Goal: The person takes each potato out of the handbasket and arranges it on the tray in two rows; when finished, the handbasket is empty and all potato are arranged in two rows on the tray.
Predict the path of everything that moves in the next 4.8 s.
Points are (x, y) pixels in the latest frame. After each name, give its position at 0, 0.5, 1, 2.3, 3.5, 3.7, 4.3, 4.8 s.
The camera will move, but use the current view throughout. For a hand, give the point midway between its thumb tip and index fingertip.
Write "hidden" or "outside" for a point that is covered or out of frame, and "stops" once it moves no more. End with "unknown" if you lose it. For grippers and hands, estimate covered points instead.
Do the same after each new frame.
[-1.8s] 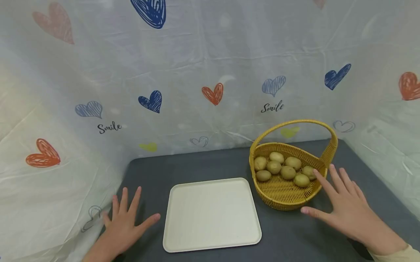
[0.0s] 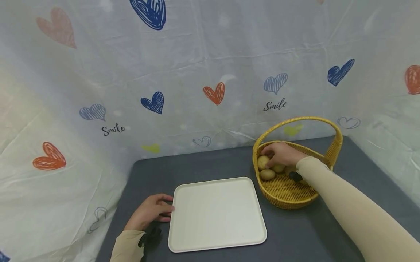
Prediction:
oval brownish-yellow potato: (264, 162) (264, 161) (275, 163) (189, 193) (186, 197) stops
right hand: (261, 162) (261, 161) (272, 163) (186, 193) (184, 196) (184, 196) (185, 194) (190, 191)

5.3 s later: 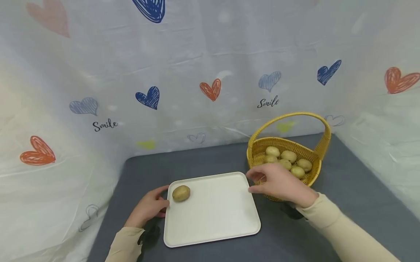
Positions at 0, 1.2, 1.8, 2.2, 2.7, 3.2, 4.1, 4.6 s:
round tan potato: (270, 160) (270, 161) (270, 161) (270, 158) (253, 174) (212, 185) (201, 191) (201, 191)
right hand: (246, 184) (271, 160) (271, 159) (267, 157) (251, 174) (210, 185) (199, 190) (199, 190)

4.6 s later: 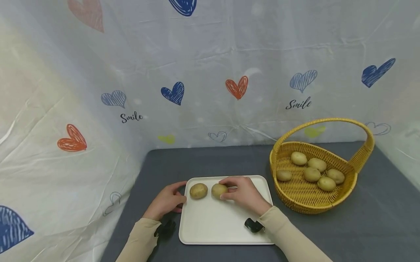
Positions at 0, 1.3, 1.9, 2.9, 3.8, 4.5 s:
right hand: (217, 190) (220, 190) (220, 189) (222, 188) (301, 174) (316, 158)

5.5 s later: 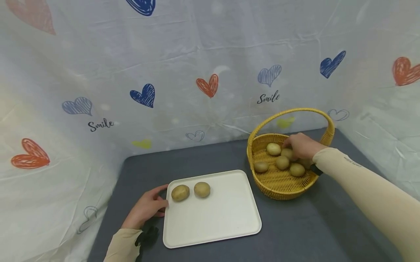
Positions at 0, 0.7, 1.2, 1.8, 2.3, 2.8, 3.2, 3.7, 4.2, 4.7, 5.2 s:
yellow potato with a dark spot: (289, 154) (291, 152) (270, 165) (223, 179) (219, 186) stops
right hand: (287, 153) (289, 153) (269, 165) (223, 179) (218, 186) (218, 187) (218, 187) (217, 187) (218, 188) (218, 187) (218, 184)

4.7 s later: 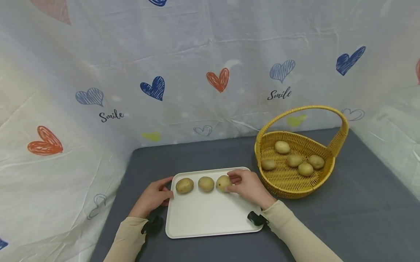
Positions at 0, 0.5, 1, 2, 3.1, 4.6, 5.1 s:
pale yellow potato: (282, 147) (282, 147) (282, 147) (282, 147) (280, 150) (242, 179) (242, 180)
right hand: (225, 183) (224, 180) (236, 183) (282, 145) (277, 149) (241, 180) (241, 182)

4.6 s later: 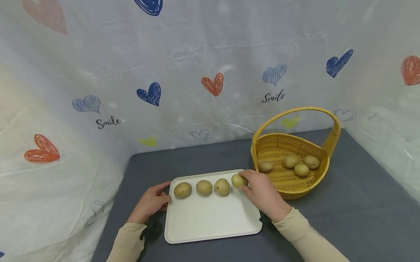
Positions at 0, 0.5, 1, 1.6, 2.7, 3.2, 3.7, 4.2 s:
right hand: (239, 183) (238, 184) (239, 185) (240, 184) (275, 160) (286, 159) (291, 159) (291, 161)

